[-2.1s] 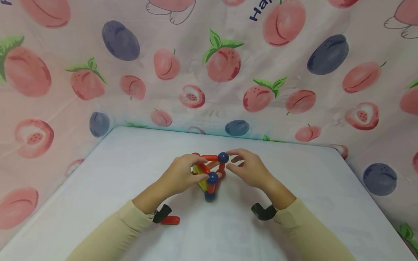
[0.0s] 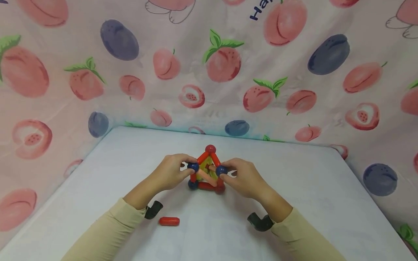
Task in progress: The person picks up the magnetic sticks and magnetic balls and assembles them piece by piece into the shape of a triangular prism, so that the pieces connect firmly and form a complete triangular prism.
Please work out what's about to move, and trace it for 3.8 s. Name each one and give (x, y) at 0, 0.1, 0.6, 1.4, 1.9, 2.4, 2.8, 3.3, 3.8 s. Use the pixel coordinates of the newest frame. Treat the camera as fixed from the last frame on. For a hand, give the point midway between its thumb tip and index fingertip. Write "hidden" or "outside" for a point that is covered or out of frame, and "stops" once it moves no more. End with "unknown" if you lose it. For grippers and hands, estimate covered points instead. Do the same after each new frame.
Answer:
red magnetic stick: (170, 221) (170, 221) (170, 221) (171, 223) (177, 209) (199, 177) (207, 166) (208, 168) hidden
left hand: (197, 167) (197, 167) (192, 169) (173, 226) (182, 212) (202, 180) (210, 168) (211, 169) unknown

